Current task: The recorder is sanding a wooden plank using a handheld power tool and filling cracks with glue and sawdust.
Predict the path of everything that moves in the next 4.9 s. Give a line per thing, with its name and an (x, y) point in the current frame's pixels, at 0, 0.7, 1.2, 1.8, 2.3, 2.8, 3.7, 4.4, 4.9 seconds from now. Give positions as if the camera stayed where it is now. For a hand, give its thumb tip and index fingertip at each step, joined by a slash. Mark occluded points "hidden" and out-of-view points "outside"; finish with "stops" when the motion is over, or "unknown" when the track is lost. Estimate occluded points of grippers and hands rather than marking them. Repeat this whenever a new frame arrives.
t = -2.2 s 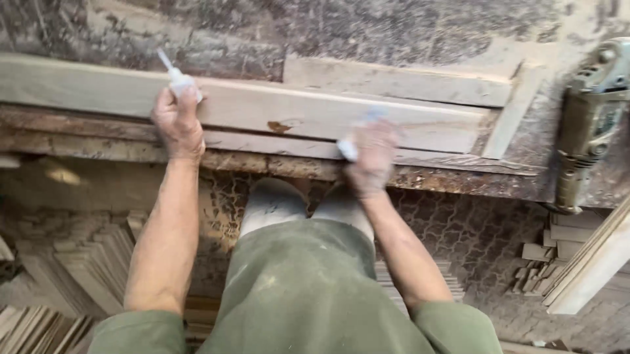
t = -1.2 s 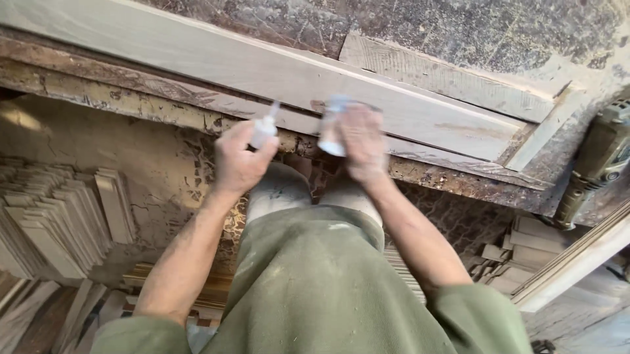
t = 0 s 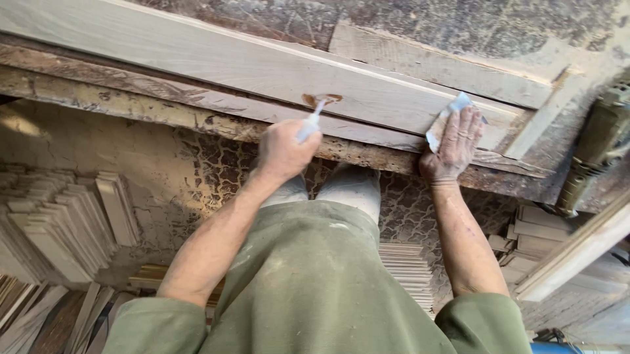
small white glue bottle: (308, 128) (387, 117) (516, 176) (517, 110) (526, 123) (523, 123) (536, 142) (519, 156) (523, 152)
small piece of sandpaper: (446, 120) (502, 134) (533, 198) (553, 161) (551, 144) (538, 158) (572, 141) (613, 193) (604, 187)
left hand: (314, 131)/(305, 141) (396, 124)/(384, 120) (517, 184)/(519, 186) (526, 118)/(519, 103) (534, 128)/(527, 120) (529, 132)/(525, 119) (540, 150)/(534, 140) (530, 159)/(512, 164) (534, 154)/(515, 162)
right hand: (433, 134)/(455, 109) (497, 151)/(511, 132) (516, 193)/(503, 184) (532, 152)/(541, 159) (532, 142)/(534, 147) (525, 147)/(527, 152) (551, 139)/(556, 142) (614, 183)/(605, 181) (606, 174)/(597, 176)

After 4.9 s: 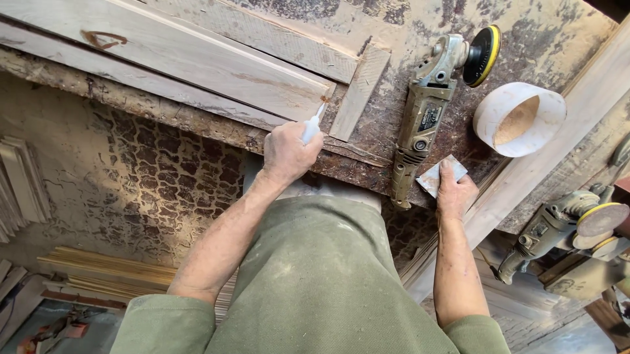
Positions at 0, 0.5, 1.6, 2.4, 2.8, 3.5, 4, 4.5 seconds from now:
small white glue bottle: (311, 130) (303, 130) outside outside outside (244, 228) (403, 208) (403, 208)
small piece of sandpaper: (440, 176) (444, 176) (460, 139) (445, 200) stops
olive power sander with yellow disc: (425, 116) (425, 116) (425, 116) (425, 116) (425, 116) (425, 116) (425, 116) (342, 107)
left hand: (319, 132)/(308, 141) (314, 133)/(305, 146) (84, 102)/(92, 120) (53, 101)/(59, 117) (32, 106)/(43, 122) (214, 210)/(203, 195) (212, 199)/(199, 187) (192, 184)/(183, 175)
right hand: (445, 162)/(444, 165) (449, 161)/(448, 167) (462, 146)/(481, 153) (358, 168)/(372, 169) (318, 185)/(335, 183) (268, 195)/(286, 179) (381, 185)/(403, 180) (350, 92)/(377, 71)

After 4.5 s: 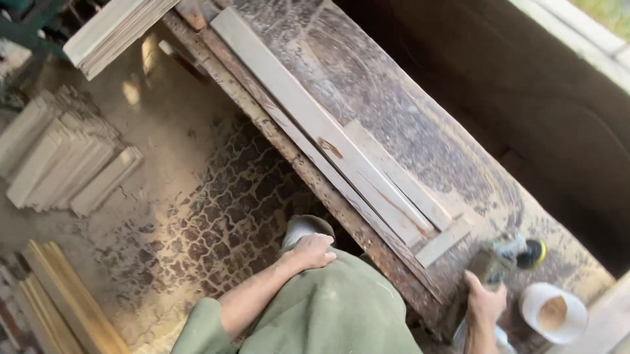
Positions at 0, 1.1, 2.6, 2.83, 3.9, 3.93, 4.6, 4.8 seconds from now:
olive power sander with yellow disc: (490, 270) (304, 188) (387, 257) (383, 248) (376, 282) (373, 278) (289, 177) (309, 195)
left hand: (334, 254)/(329, 245) (277, 230)/(275, 227) (361, 272)/(348, 269) (355, 263)/(342, 263) (335, 283)/(323, 276) (334, 282)/(322, 275) (259, 195)/(253, 203) (273, 207)/(266, 210)
right hand: (469, 272)/(487, 272) (296, 188)/(309, 184) (389, 254)/(388, 248) (380, 244)/(380, 237) (366, 274)/(367, 266) (365, 272)/(365, 264) (278, 172)/(291, 170) (294, 184)/(298, 182)

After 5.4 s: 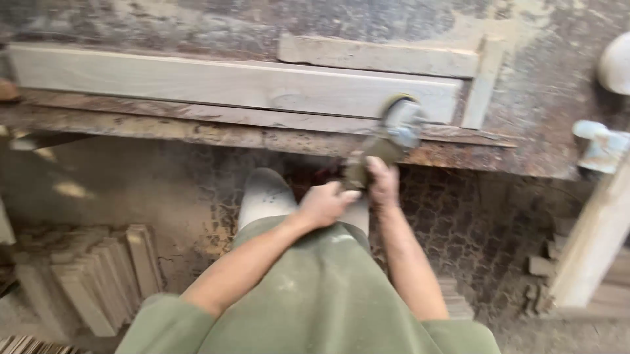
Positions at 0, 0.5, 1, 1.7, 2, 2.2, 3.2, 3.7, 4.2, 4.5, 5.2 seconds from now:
long pale wooden plank with a knot: (241, 85) (241, 85) (241, 85) (241, 85) (241, 85) (241, 85) (241, 85) (241, 85) (228, 90) (224, 81) outside
olive power sander with yellow disc: (380, 154) (260, 155) (19, 141) (24, 138) (62, 140) (149, 137) (123, 176) outside (47, 288) (68, 291) (112, 308)
left hand: (354, 193)/(340, 197) (242, 200)/(241, 200) (44, 188)/(76, 201) (46, 188)/(82, 201) (69, 190)/(101, 200) (151, 189)/(165, 202) (116, 227)/(138, 228) outside (43, 294)/(50, 273) (71, 292)/(66, 278) (116, 313)/(103, 295)
right hand: (366, 161)/(360, 153) (243, 167)/(244, 157) outside/(23, 142) outside/(18, 142) (38, 160)/(63, 140) (124, 153)/(142, 130) (98, 195)/(112, 185) outside (165, 114)/(178, 81) (186, 121)/(218, 107) (307, 124)/(350, 99)

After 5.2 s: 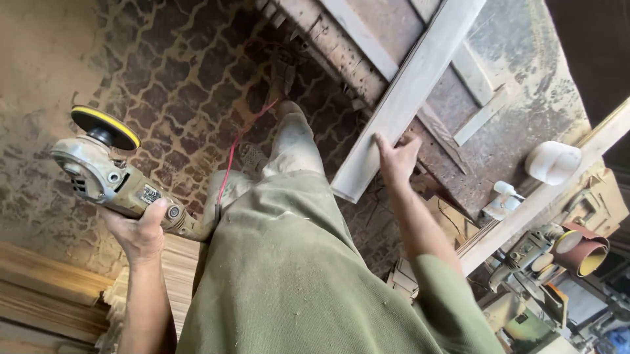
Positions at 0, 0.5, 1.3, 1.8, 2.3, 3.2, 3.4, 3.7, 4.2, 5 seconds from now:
long pale wooden plank with a knot: (433, 54) (473, 17) outside (418, 1) outside outside outside outside outside outside
olive power sander with yellow disc: (136, 195) (257, 217) (303, 200) (304, 199) (302, 197) (299, 199) (296, 190) (309, 194) (199, 196) (358, 6)
left hand: (157, 203)/(109, 175) (281, 211)/(247, 201) (317, 202)/(286, 195) (319, 201)/(287, 192) (317, 199)/(282, 191) (317, 204)/(289, 196) (313, 195)/(286, 189) (321, 206)/(290, 191) (277, 212)/(230, 201) (442, 8)/outside
right hand: (375, 134)/(400, 136) (365, 110)/(357, 111) (335, 106)/(329, 110) (334, 105)/(328, 109) (334, 102)/(328, 107) (332, 101)/(324, 105) (335, 102)/(328, 107) (341, 95)/(333, 100) (313, 212)/(290, 183) (414, 118)/(416, 113)

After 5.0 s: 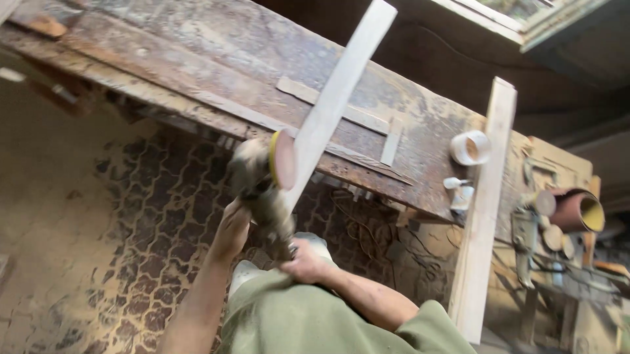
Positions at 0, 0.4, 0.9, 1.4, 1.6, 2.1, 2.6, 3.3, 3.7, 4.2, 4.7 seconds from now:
long pale wooden plank with a knot: (333, 98) (317, 106) (279, 124) (186, 141) (171, 157) (67, 143) outside outside outside hidden hidden
olive power sander with yellow disc: (270, 206) (384, 169) hidden hidden hidden hidden hidden (381, 162) stops
left hand: (250, 218)/(253, 211) (283, 213)/(267, 191) (218, 274)/(203, 247) (107, 272)/(109, 244) (32, 275)/(41, 248) (55, 280)/(58, 269) outside outside (37, 198)/(51, 189) (170, 199)/(173, 184) (222, 152)/(216, 146)
right hand: (277, 269)/(284, 263) (366, 209)/(369, 214) unknown

